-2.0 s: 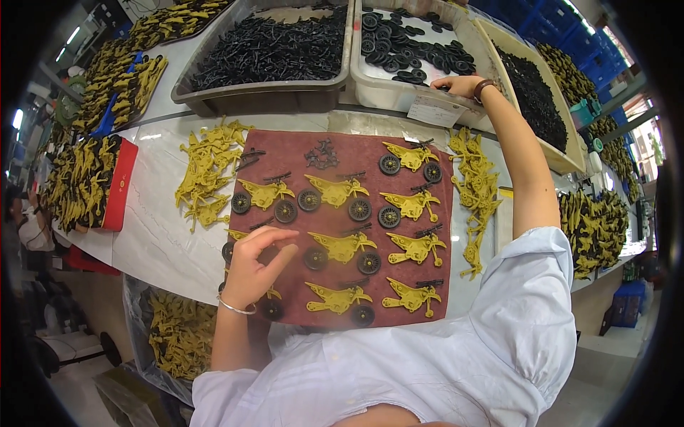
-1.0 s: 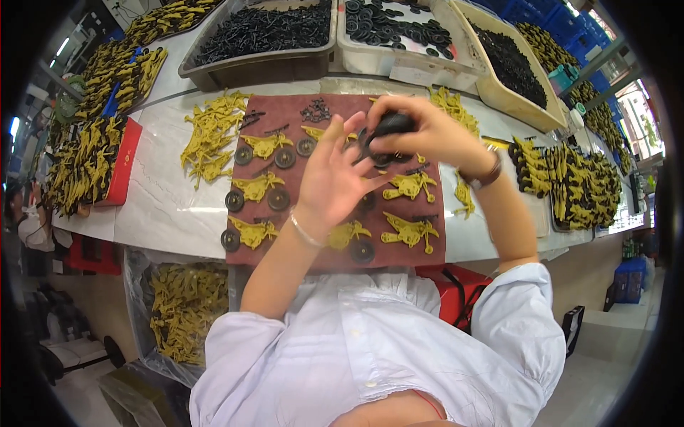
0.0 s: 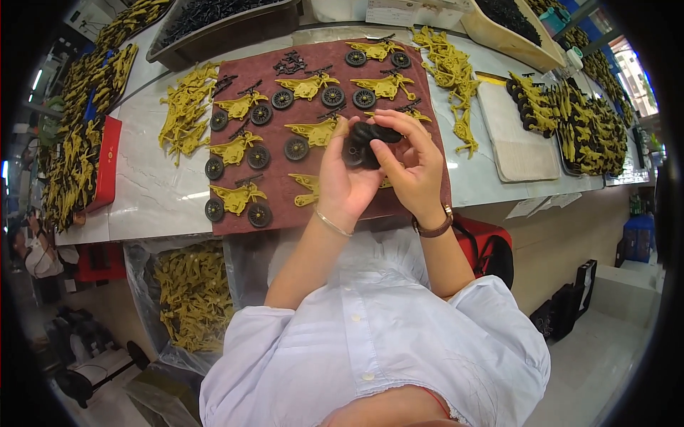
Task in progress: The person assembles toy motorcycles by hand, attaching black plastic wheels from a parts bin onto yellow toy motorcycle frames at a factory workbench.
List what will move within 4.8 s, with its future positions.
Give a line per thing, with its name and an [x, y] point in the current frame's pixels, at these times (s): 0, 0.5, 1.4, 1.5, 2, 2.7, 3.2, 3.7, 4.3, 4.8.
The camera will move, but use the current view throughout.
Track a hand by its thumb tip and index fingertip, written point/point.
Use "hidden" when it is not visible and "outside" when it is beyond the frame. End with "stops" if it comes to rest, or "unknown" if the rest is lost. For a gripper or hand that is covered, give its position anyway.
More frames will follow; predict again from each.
bunch of black toy wheels: [366, 145] [349, 157] [341, 177] [336, 178] [338, 172] [398, 201] [385, 185] [387, 165] [359, 160] [360, 142]
black spoked toy wheel: hidden [427, 163] [381, 183] stops
black spoked toy wheel: hidden hidden [372, 155] [384, 130] [376, 137] stops
black spoked toy wheel: hidden hidden hidden hidden hidden hidden hidden [409, 162] [425, 137] [425, 138]
left hand: [340, 122]/[355, 121] [325, 132]/[347, 131] [337, 152]/[352, 154] [326, 149]/[347, 151] [330, 159]/[348, 141] [400, 182]/[416, 165] [379, 166]/[389, 149] [373, 141]/[393, 138] [337, 130]/[371, 145] [347, 102]/[375, 123]
right hand: [375, 145]/[380, 121] [427, 154]/[425, 146] [382, 163]/[380, 148] [394, 138]/[391, 127] [384, 141]/[386, 118] [430, 195]/[427, 178] [434, 194]/[439, 180] [426, 166]/[423, 152] [422, 128]/[422, 119] [408, 94]/[404, 83]

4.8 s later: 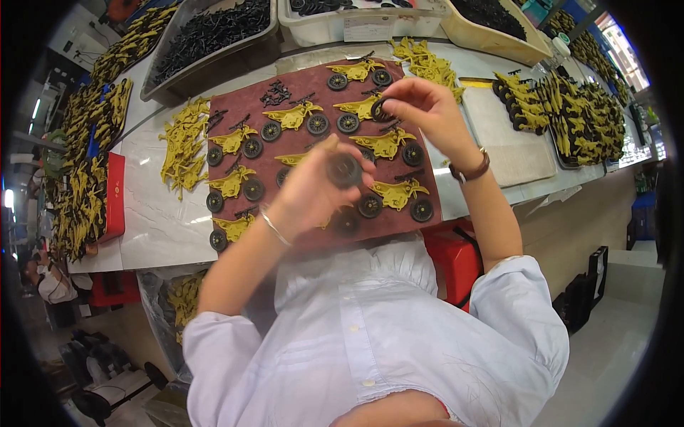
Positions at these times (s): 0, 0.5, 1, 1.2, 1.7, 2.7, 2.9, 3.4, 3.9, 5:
bunch of black toy wheels: [343, 170] outside hidden hidden hidden hidden hidden hidden hidden hidden
bunch of small black plastic parts: [275, 94] [275, 94] [275, 94] [275, 94] [273, 89] [282, 60] [269, 82] [239, 133] [242, 136] [233, 128]
left hand: [326, 132]/[356, 149] outside [321, 36]/[323, 28] [248, 97]/[253, 89] [196, 210]/[201, 200] unknown
right hand: [387, 115]/[382, 104] [391, 111]/[388, 107] [393, 111]/[393, 104] [365, 97]/[369, 89] [271, 106]/[275, 85] [277, 50]/[272, 55] [257, 71]/[251, 79] [218, 112]/[215, 118] [227, 118]/[223, 134] [226, 138]/[224, 132]

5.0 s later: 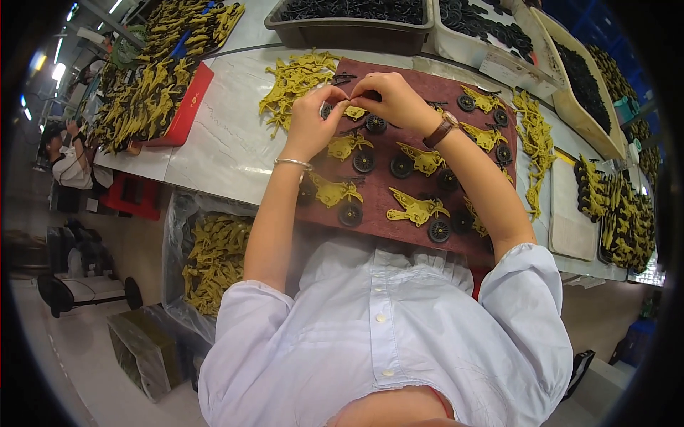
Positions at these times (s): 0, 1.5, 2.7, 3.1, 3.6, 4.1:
bunch of small black plastic parts: [371, 97] hidden [359, 131] [363, 137] [367, 146] [371, 154]
left hand: [347, 107]/[342, 101] [338, 126]/[348, 111] [329, 152]/[326, 149] [326, 163]/[329, 146] [326, 164]/[333, 148] [349, 164]/[347, 150]
right hand: [356, 102]/[354, 96] [359, 119]/[356, 115] [334, 140]/[334, 140] [342, 161]/[338, 154] [344, 162]/[343, 155] [356, 174]/[348, 142]

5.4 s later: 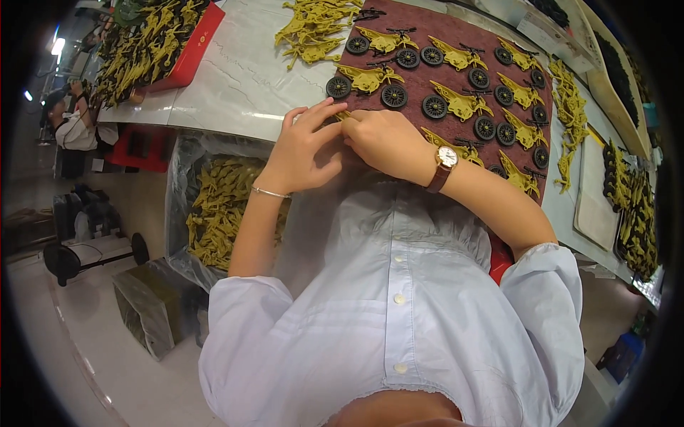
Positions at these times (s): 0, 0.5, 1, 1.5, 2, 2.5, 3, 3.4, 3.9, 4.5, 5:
bunch of small black plastic parts: hidden hidden [425, 154] [467, 173] [474, 180] [483, 169] [492, 157] [495, 140] hidden hidden [498, 123]
left hand: [336, 157]/[348, 128] [338, 159]/[346, 129] [374, 151]/[388, 132] [441, 169]/[445, 159] [437, 172]/[442, 162] [430, 188]/[437, 159] [461, 161]/[471, 143] [489, 134]/[494, 125] [454, 113]/[465, 91] [450, 141]/[450, 108] [473, 123]/[480, 101]
right hand: [352, 144]/[353, 136] [355, 152]/[351, 142] [401, 174]/[395, 121] [445, 180]/[445, 140] [457, 178]/[457, 166] [449, 178]/[450, 172] [468, 163]/[476, 128] [470, 139]/[483, 99] [474, 112]/[473, 100] [462, 125]/[462, 118] [507, 83]/[477, 79]

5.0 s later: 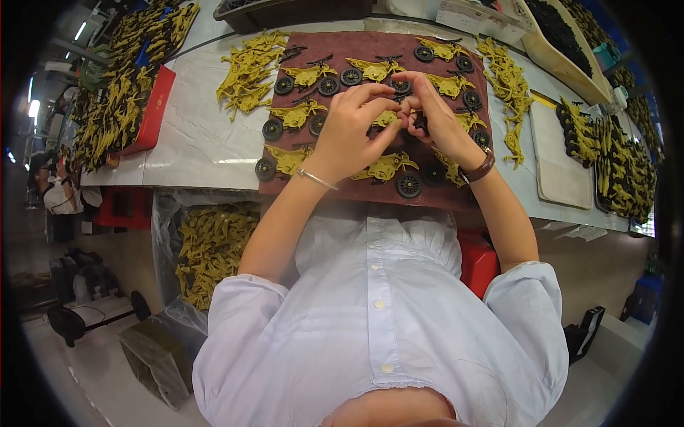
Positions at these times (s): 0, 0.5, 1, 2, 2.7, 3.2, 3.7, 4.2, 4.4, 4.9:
bunch of small black plastic parts: [420, 122] [420, 124] hidden hidden hidden [458, 131] hidden hidden hidden hidden
left hand: [394, 129]/[396, 107] [411, 128]/[407, 119] [367, 87]/[367, 76] [368, 102]/[371, 74] [368, 93]/[370, 73] [447, 123]/[448, 115] [451, 175]/[455, 156] [445, 195]/[454, 176] [444, 203]/[459, 176] [441, 203]/[455, 176]
right hand: [416, 81]/[393, 86] [419, 71]/[389, 77] [387, 89]/[384, 78] [379, 83]/[381, 76] [378, 78]/[381, 73] [482, 78]/[436, 70] [463, 180]/[464, 169] [462, 196]/[466, 188] stops

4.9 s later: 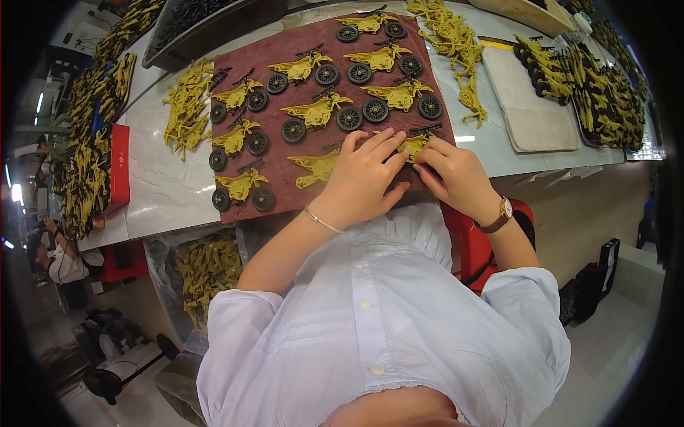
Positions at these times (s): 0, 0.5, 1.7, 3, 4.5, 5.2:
left hand: [401, 185]/[408, 154] [401, 185]/[408, 154] [396, 111]/[393, 100] [403, 130]/[396, 101] [327, 136]/[319, 101] [171, 229]/[173, 216]
right hand: [423, 170]/[422, 162] [419, 169]/[420, 162] [411, 102]/[403, 91] [412, 110]/[413, 103] [405, 114]/[413, 115] outside

